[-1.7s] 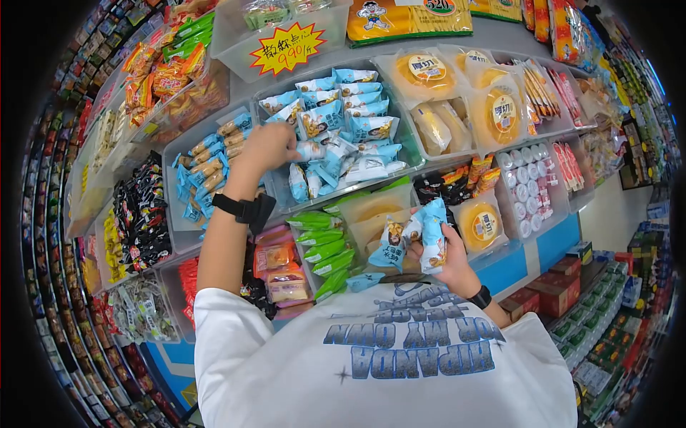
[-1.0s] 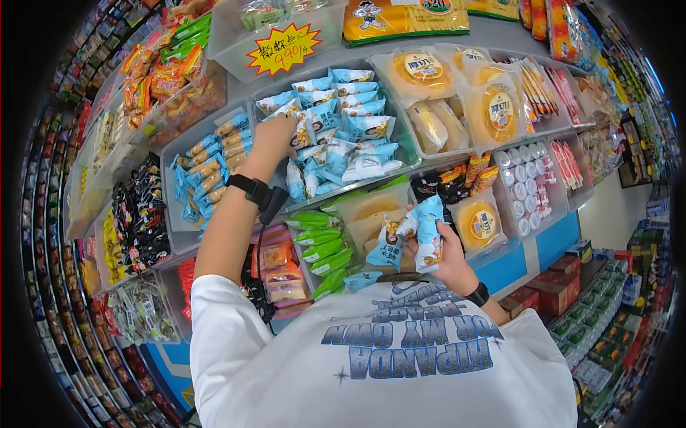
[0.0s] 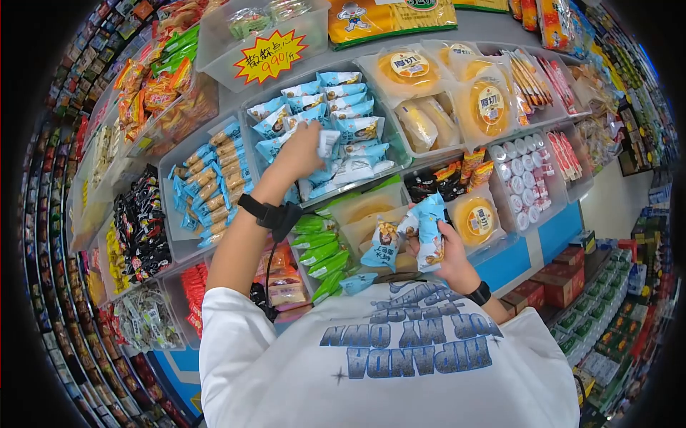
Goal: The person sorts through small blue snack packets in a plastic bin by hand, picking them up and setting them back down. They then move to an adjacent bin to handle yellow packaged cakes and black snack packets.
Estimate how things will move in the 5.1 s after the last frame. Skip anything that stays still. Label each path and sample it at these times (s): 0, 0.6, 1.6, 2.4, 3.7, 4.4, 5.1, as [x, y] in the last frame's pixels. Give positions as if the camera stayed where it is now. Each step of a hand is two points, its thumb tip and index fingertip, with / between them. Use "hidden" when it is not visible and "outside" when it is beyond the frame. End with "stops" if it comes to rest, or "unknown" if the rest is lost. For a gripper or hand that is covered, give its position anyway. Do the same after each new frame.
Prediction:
bunch of blue snack packets: [428, 230] [427, 229] [422, 235] [423, 234] [425, 232] [420, 236] [420, 255]
blue snack packet: [327, 143] [318, 134] [308, 144] [322, 137] [324, 120] [304, 121] hidden
left hand: [320, 165]/[322, 129] [298, 134]/[307, 116] [277, 141]/[273, 125] [317, 159]/[305, 138] [316, 124]/[313, 114] [351, 158]/[341, 127] [294, 156]/[290, 142]
right hand: [440, 220]/[411, 208] [438, 220]/[410, 207] [434, 222]/[406, 213] [434, 224]/[409, 214] [438, 223]/[410, 211] [430, 228]/[408, 225] [423, 245]/[402, 219]

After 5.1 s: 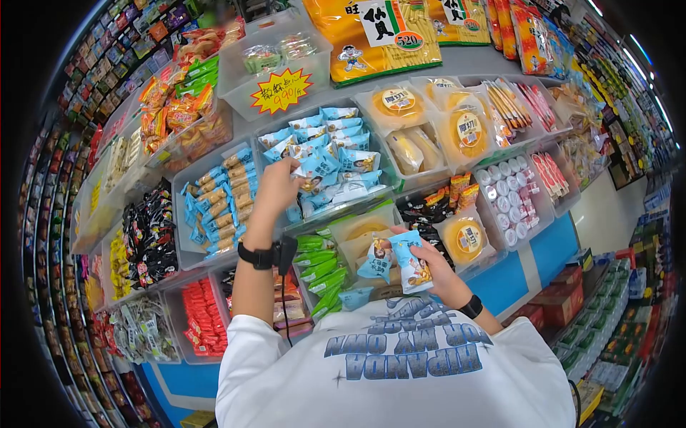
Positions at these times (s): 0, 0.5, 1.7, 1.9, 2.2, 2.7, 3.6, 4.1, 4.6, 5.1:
bunch of blue snack packets: [411, 260] [411, 260] [267, 179] [275, 178] [274, 180] [271, 184] [258, 191] [246, 190] [250, 190] [257, 188]
blue snack packet: [359, 160] [359, 160] [359, 160] [327, 175] [321, 155] [298, 159] [303, 165] [303, 163] [312, 160] [312, 160]
left hand: [300, 177]/[297, 165] [309, 174]/[298, 166] [267, 176]/[252, 177] [279, 180]/[262, 178] [278, 181]/[259, 176] [276, 181]/[260, 178] [249, 193]/[235, 195] [233, 196]/[226, 199] [236, 193]/[228, 195] [247, 190]/[235, 192]
right hand: [412, 249]/[393, 230] [412, 247]/[395, 232] [344, 171]/[347, 163] [345, 174]/[349, 166] [318, 145]/[325, 140] [311, 184]/[299, 172] [315, 176]/[301, 166] [316, 181]/[305, 162] [362, 157]/[349, 145] [358, 166]/[346, 151]

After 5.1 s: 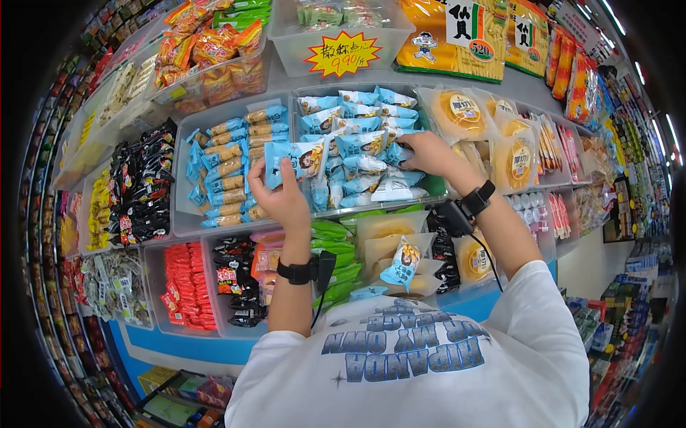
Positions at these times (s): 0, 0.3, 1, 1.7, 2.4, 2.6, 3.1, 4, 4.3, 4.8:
left hand: [284, 160]/[267, 159] [286, 160]/[269, 159] [292, 162]/[275, 159] [292, 162]/[274, 157] [297, 161]/[280, 157] [297, 162]/[280, 157] [302, 161]/[283, 157] stops
right hand: [406, 164]/[396, 143] [400, 162]/[392, 146] [418, 133]/[406, 129] [411, 116]/[403, 101] [397, 122]/[390, 112] [383, 121]/[377, 114] [375, 100]/[381, 98] [364, 104]/[369, 87] [367, 106]/[365, 95] [367, 120]/[364, 118]

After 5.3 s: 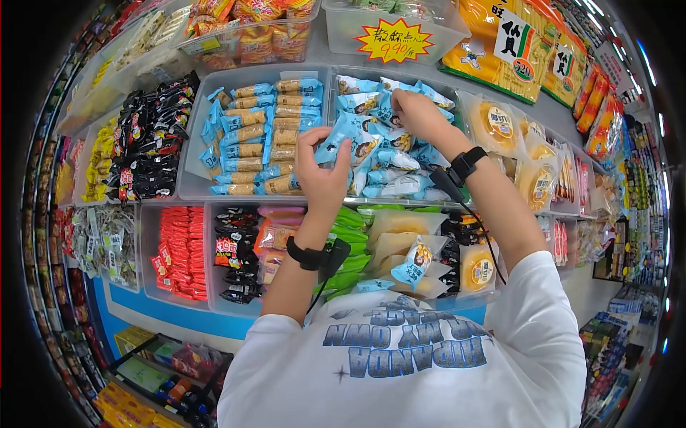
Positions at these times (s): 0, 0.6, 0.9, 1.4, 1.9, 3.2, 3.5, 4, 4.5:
blue snack packet: hidden [382, 120] [375, 119] [377, 118] [399, 119] [394, 116] [387, 112] [385, 110] [391, 113]
right hand: [400, 114]/[397, 104] [403, 113]/[392, 109] [388, 127]/[370, 113] [368, 127]/[369, 120] [384, 98]/[389, 112] [403, 132]/[398, 115] [401, 121]/[385, 101] [389, 108]/[379, 91] [368, 136]/[364, 127]

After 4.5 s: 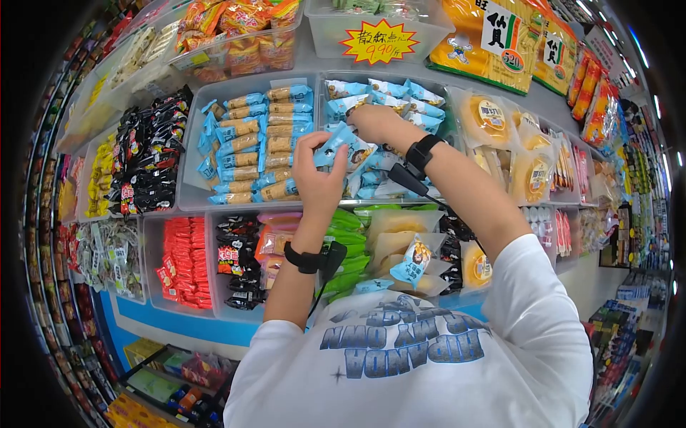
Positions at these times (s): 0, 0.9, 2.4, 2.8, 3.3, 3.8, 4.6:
blue snack packet: hidden [423, 92] [423, 92] [420, 92] [422, 98] [412, 96] [410, 91]
right hand: [360, 138]/[356, 130] [433, 124]/[426, 120] [430, 120]/[423, 110] [439, 107]/[433, 102] [440, 96]/[442, 91] [413, 105]/[417, 84] [419, 106]/[413, 104]

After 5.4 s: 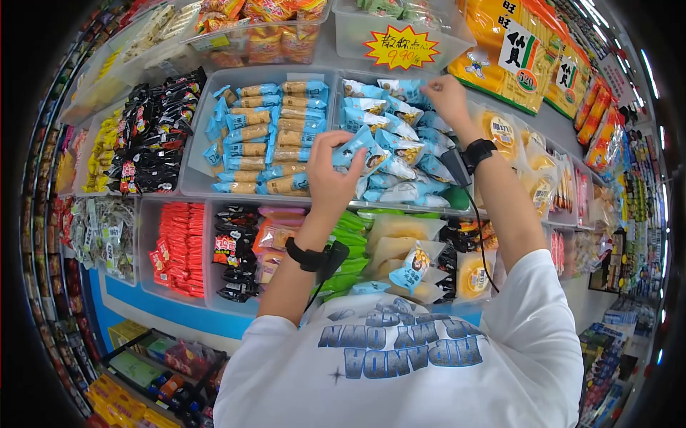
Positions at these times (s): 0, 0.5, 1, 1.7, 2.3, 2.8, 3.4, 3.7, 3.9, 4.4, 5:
bunch of blue snack packets: [361, 151] [360, 151] [361, 151] [361, 152] [360, 151] [360, 150] [362, 149] [362, 150] [361, 151] [356, 150] [398, 147]
blue snack packet: [402, 89] [392, 99] hidden hidden hidden hidden hidden hidden hidden hidden hidden
blue snack packet: [363, 90] [363, 90] [366, 91] [403, 74] [401, 97] [370, 81] [355, 84] [360, 81] [360, 77] [350, 95] [373, 95]
right hand: [424, 90]/[428, 87] [395, 89]/[396, 84] [388, 98]/[391, 84] [410, 52]/[416, 47] [420, 98]/[427, 89] [376, 94]/[390, 79] [364, 93]/[363, 77] [370, 82]/[369, 69] [379, 76]/[372, 64] [358, 95]/[354, 89] [409, 166]/[405, 151]

